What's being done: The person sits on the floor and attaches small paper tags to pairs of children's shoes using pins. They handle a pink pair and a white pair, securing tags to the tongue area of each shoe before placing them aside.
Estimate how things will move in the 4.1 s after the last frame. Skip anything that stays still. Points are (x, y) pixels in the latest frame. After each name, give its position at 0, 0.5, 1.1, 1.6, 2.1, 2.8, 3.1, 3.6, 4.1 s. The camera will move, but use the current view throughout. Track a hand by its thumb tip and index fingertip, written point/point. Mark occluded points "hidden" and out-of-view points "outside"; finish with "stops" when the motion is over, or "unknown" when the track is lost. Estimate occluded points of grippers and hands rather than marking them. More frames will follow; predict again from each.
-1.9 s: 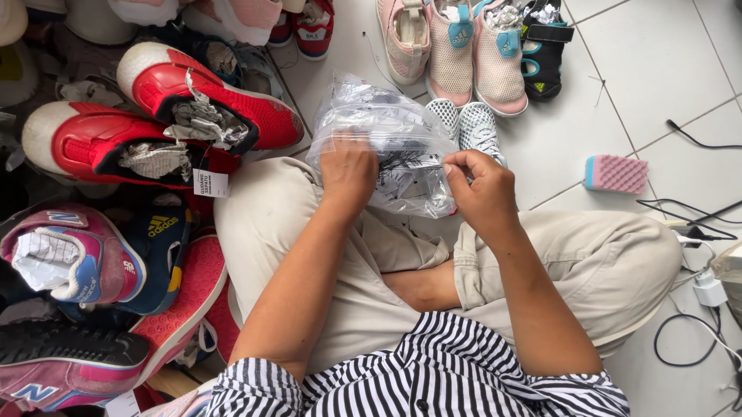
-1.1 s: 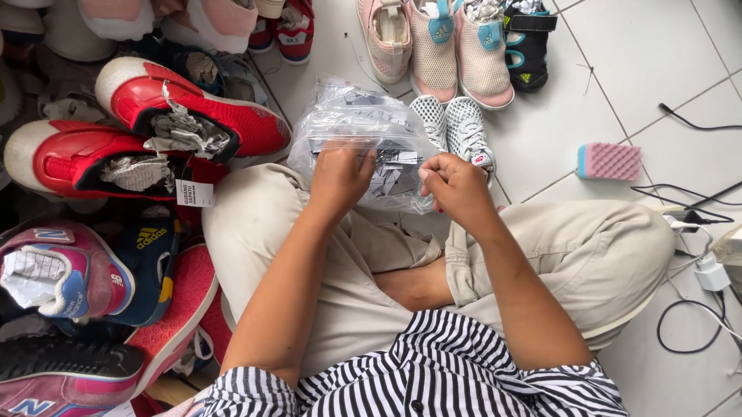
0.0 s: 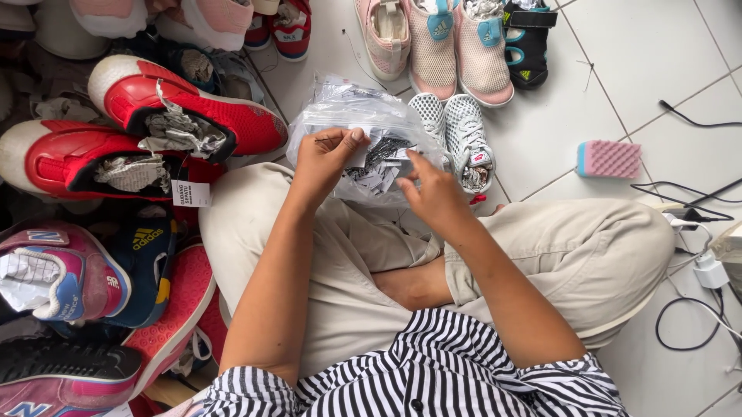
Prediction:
clear plastic bag of tags: (363, 141) (347, 127) (328, 115) stops
small white paper tag: (358, 141) (310, 123) (316, 106) (382, 154) (435, 192) (436, 187) (438, 190) (440, 197) (437, 198)
thin black loop pin: hidden hidden hidden hidden (502, 157) (442, 179) (440, 180) (440, 186) (437, 187)
left hand: (363, 130)/(368, 141) (312, 106)/(319, 112) (319, 105)/(328, 116) (437, 211)/(428, 217) (436, 188)/(449, 175) (429, 182)/(431, 179) (432, 186)/(432, 182) (437, 189)/(433, 192) (433, 193)/(430, 196)
right hand: (403, 177)/(407, 151) (330, 142)/(332, 108) (419, 166)/(398, 153) (431, 208)/(430, 190) (518, 151)/(517, 150) (450, 181)/(450, 182) (449, 182)/(449, 184) (446, 182)/(445, 186) (441, 182)/(442, 189)

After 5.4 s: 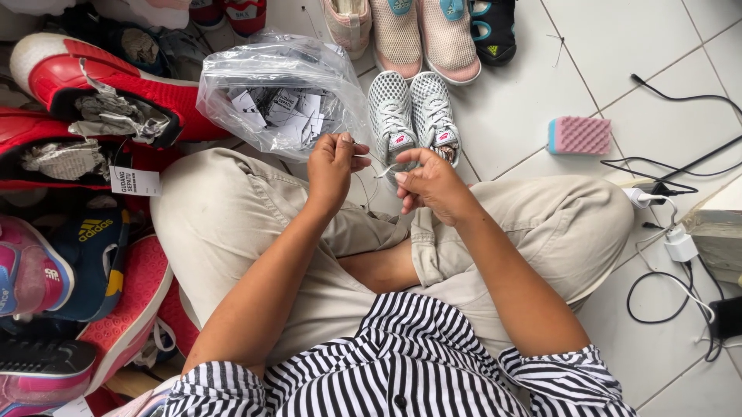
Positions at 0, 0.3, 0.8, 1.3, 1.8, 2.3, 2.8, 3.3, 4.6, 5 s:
small white paper tag: (386, 170) (386, 160) (399, 178) (419, 176) hidden hidden hidden hidden hidden hidden
thin black loop pin: (373, 161) (369, 155) (390, 154) (400, 145) (397, 118) (387, 124) (384, 126) (384, 126) (379, 126) (391, 109)
left hand: (343, 134)/(352, 141) (346, 135)/(354, 142) (380, 148)/(377, 152) (387, 140)/(395, 139) (382, 125)/(380, 122) (381, 129)/(380, 131) (379, 128)/(379, 129) (380, 127)/(379, 129) (376, 133)/(374, 135) (380, 114)/(382, 119)
right hand: (396, 175)/(398, 161) (422, 160)/(406, 150) (405, 155)/(401, 149) (411, 143)/(405, 148) (416, 109)/(410, 108) (406, 106)/(397, 113) (395, 108)/(392, 119) (395, 110)/(392, 121) (384, 111)/(385, 116) (397, 106)/(399, 111)

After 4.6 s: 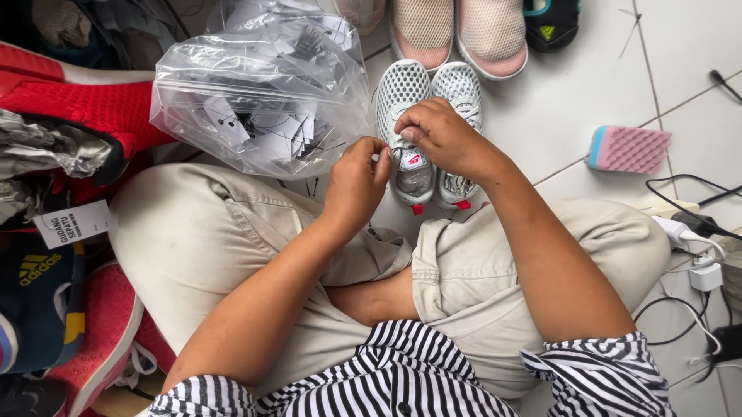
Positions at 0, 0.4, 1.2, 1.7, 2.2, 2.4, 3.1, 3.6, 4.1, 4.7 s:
thin black loop pin: (392, 145) (409, 132) (406, 147) stops
left hand: (387, 152)/(384, 152) (394, 144)/(396, 147) (399, 154)/(398, 148) (399, 146)/(396, 142) (398, 143)/(395, 143) (398, 144)/(395, 145) stops
right hand: (399, 129)/(400, 134) (417, 126)/(419, 131) (412, 148)/(403, 137) (405, 150)/(398, 134) (406, 144)/(398, 134) (407, 143)/(399, 135) (403, 147)/(400, 146) (407, 146)/(399, 138) (409, 137)/(408, 137) (404, 136)/(406, 142)

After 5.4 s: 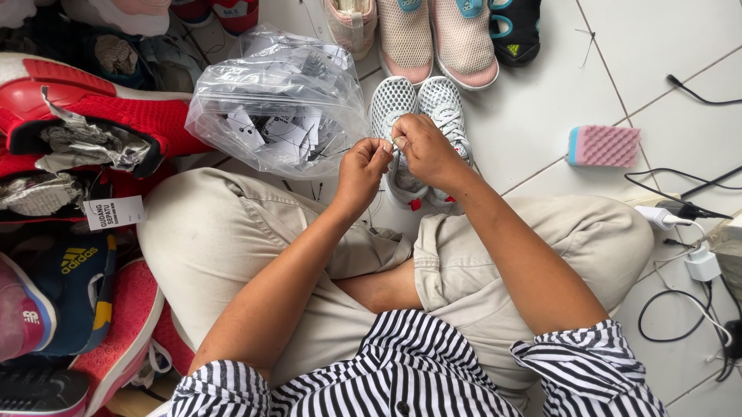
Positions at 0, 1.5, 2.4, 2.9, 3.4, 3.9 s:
small white paper tag: hidden (452, 112) (432, 110) (446, 113) (422, 116) (423, 117)
left hand: (387, 144)/(392, 151) (395, 198)/(403, 166) (393, 199)/(403, 164) (391, 199)/(402, 163) (399, 209)/(398, 178) (411, 183)/(383, 162)
right hand: (395, 136)/(398, 143) (448, 114)/(449, 106) (437, 116)/(443, 92) (457, 104)/(454, 97) (469, 111)/(477, 84) (456, 191)/(468, 139)

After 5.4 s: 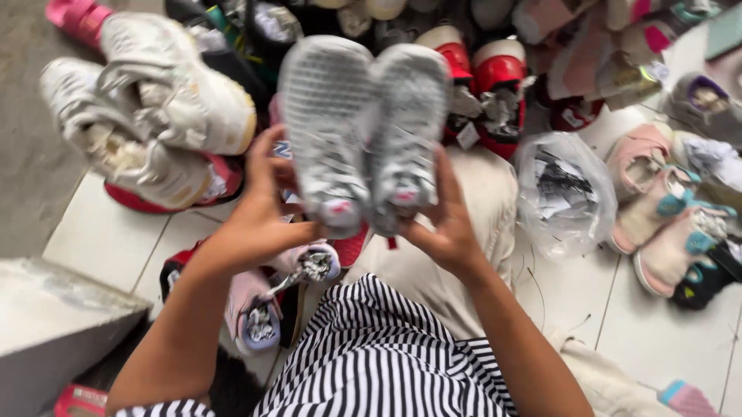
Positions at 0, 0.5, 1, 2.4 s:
white mesh child's sneaker: (328, 133) (379, 150) (427, 166) hidden
white mesh child's sneaker: (407, 137) (316, 92) hidden hidden
pink mesh shoe with blue tongue: (649, 212) (649, 212) (649, 212) (647, 277)
pink mesh shoe with blue tongue: (678, 249) (678, 249) (678, 249) (724, 264)
right hand: (399, 222)/(437, 150) (318, 180)/(331, 127) (538, 227)/(547, 213) (695, 317)/(685, 324)

